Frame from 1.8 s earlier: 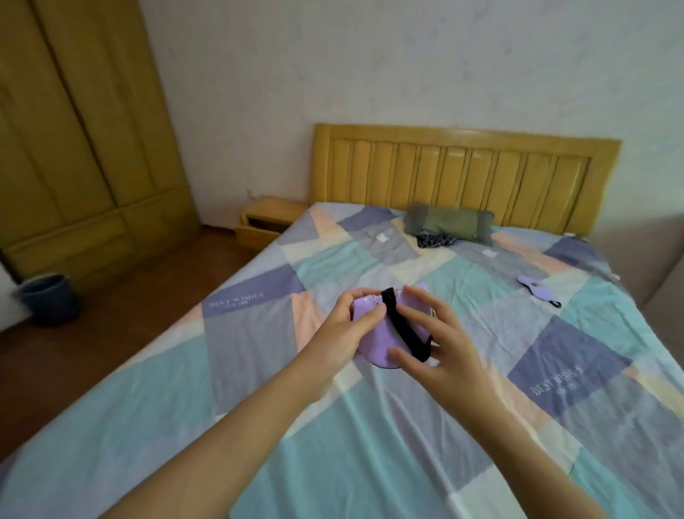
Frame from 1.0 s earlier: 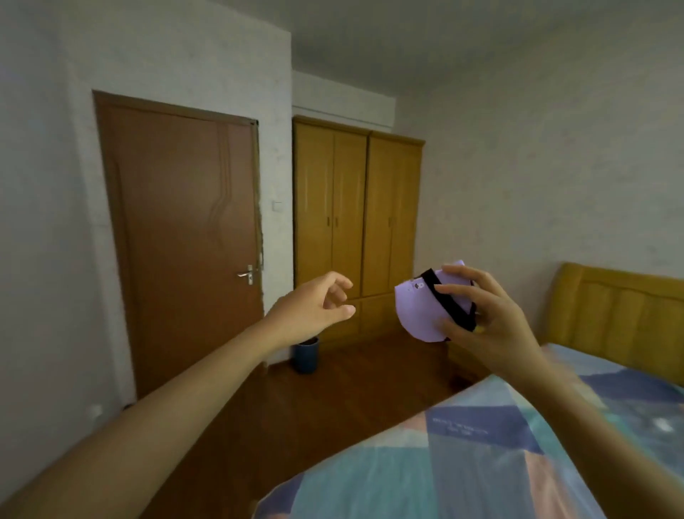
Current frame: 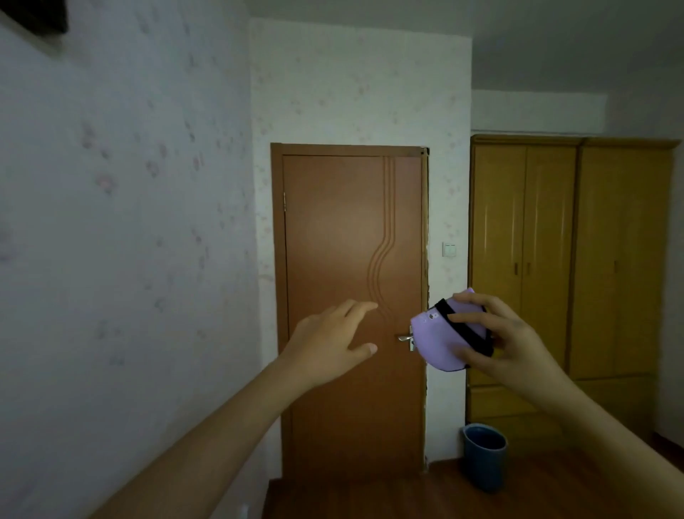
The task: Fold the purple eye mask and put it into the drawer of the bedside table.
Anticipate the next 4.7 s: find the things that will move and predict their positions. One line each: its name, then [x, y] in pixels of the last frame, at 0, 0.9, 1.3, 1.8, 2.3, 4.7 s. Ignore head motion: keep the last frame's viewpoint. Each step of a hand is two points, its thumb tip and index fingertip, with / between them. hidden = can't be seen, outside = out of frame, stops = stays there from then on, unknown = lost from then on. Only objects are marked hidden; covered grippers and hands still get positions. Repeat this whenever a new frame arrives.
purple eye mask with black strap: [449, 333] [511, 290] [579, 283] [678, 306] outside outside
left hand: [380, 341]/[377, 295] [488, 303]/[495, 284] [556, 296]/[563, 282] [659, 321]/[670, 312] outside outside
right hand: [455, 352]/[446, 316] [527, 306]/[522, 291] [600, 299]/[594, 287] outside outside outside

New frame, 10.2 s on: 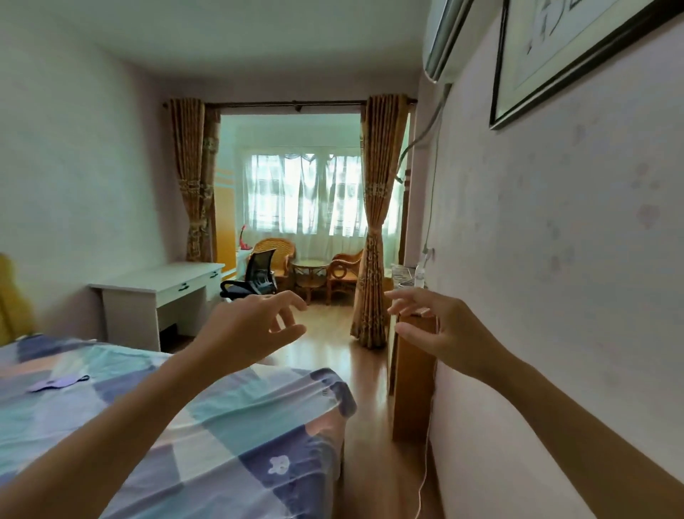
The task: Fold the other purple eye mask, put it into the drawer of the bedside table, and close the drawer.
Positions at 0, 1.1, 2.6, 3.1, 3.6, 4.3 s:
left hand: [307, 326]/[309, 302] [343, 243]/[340, 237] [291, 225]/[288, 223] [234, 237]/[230, 235] [176, 248]/[170, 247] [106, 292]/[102, 296]
right hand: [394, 329]/[385, 297] [371, 245]/[367, 240] [301, 227]/[298, 224] [247, 229]/[243, 227] [183, 240]/[181, 239] [108, 283]/[105, 284]

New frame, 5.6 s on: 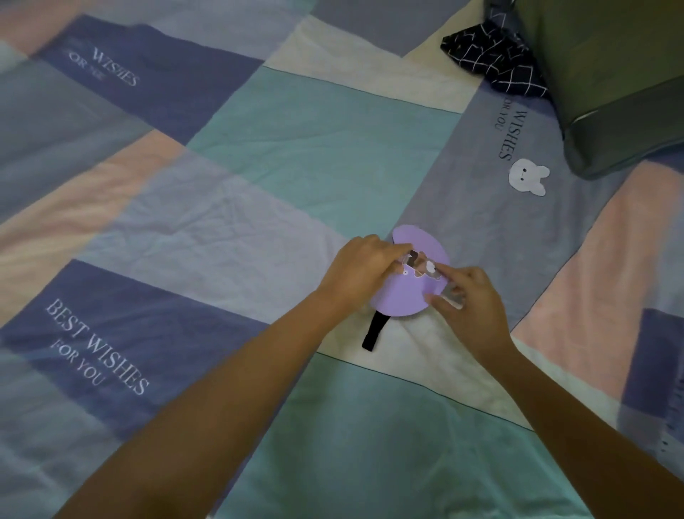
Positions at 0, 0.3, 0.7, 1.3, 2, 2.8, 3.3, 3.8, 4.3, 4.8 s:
purple eye mask with black strap: [409, 273] [406, 260] [416, 256] [400, 231] [361, 229] [351, 226] [372, 226] [416, 280] [437, 293] [436, 254]
left hand: [396, 265]/[406, 250] [406, 239]/[393, 239] [436, 239]/[438, 231] [410, 234]/[402, 213] [371, 226]/[356, 211] [359, 228]/[345, 213] [378, 229]/[364, 212] [412, 283]/[418, 266] [439, 277]/[454, 279] [424, 232]/[444, 230]
right hand: [427, 296]/[433, 264] [432, 258]/[432, 250] [443, 230]/[433, 221] [407, 270]/[405, 266] [426, 274]/[414, 300] [424, 290]/[412, 325] [447, 277]/[457, 243] [419, 305]/[434, 260] [434, 302]/[429, 277] [450, 295]/[444, 289]

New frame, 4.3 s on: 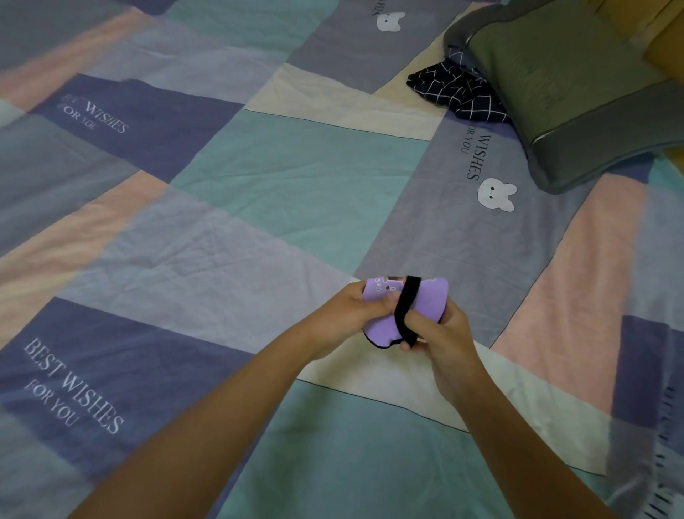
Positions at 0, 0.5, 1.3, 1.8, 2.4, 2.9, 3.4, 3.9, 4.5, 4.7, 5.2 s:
purple eye mask with black strap: [404, 309] [399, 271] [395, 256] [252, 2] hidden hidden hidden hidden hidden hidden hidden
left hand: [404, 293]/[420, 295] [384, 250]/[405, 247] [362, 258]/[372, 255] [118, 48]/[147, 48] unknown
right hand: [399, 318]/[394, 294] [415, 310]/[411, 305] [390, 275]/[395, 237] [268, 97]/outside unknown

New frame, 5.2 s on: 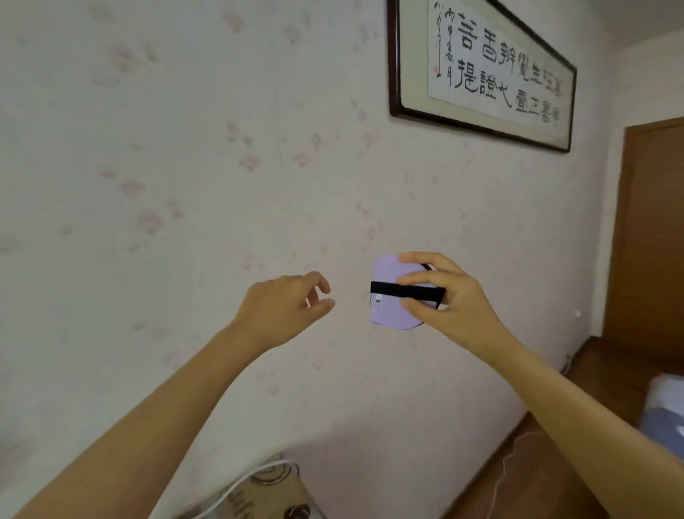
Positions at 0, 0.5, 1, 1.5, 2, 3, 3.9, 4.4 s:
purple eye mask with black strap: [403, 291] [383, 260] [469, 250] [546, 239] [579, 231] [618, 218] outside outside
left hand: [334, 296]/[328, 291] [339, 268]/[336, 267] [437, 247]/[435, 246] [513, 240]/[511, 239] [554, 225]/[553, 224] [602, 215]/[602, 214] outside outside
right hand: [405, 301]/[399, 288] [384, 265]/[380, 256] [470, 255]/[467, 247] [546, 243]/[542, 235] [579, 233]/[576, 228] [618, 220]/[616, 216] outside outside

